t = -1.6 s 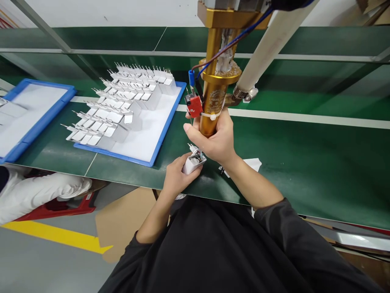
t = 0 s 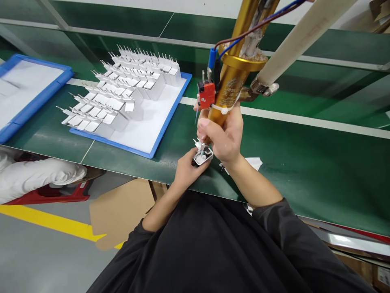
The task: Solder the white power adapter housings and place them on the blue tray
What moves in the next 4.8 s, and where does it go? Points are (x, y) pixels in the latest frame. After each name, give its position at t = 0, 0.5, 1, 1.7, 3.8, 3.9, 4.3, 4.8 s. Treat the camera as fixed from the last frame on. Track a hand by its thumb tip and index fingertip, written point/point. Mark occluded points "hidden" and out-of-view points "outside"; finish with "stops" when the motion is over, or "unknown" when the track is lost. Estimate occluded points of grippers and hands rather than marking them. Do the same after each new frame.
gold dispensing gun with red switch: (229, 88) (241, 75) (239, 76) (237, 77) hidden (253, 68) (239, 75) (227, 88)
white power adapter housing: (202, 155) (189, 156) (189, 149) (190, 156) (180, 126) stops
white power adapter housing: hidden hidden hidden (205, 80) (200, 143) (199, 145) (195, 151) (198, 156)
left hand: (208, 161)/(202, 153) (194, 161)/(189, 150) (192, 150)/(194, 141) (197, 157)/(193, 149) (191, 153)/(191, 132) (191, 156)/(191, 138) (198, 157)/(192, 148) (199, 162)/(195, 148)
right hand: (200, 120)/(206, 116) (204, 100)/(218, 88) (205, 99)/(216, 91) (205, 100)/(215, 93) unknown

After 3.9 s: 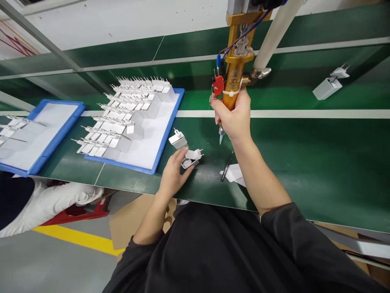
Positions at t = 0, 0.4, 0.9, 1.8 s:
gold dispensing gun with red switch: (233, 80) (215, 93) (205, 107) (202, 110)
white power adapter housing: (191, 160) (192, 164) (192, 172) (192, 172)
left hand: (192, 168)/(189, 151) (199, 168)/(193, 159) (199, 173)/(195, 160) (200, 174)/(196, 163)
right hand: (211, 101)/(216, 94) (190, 117)/(200, 113) (175, 138)/(192, 128) (175, 142)/(191, 133)

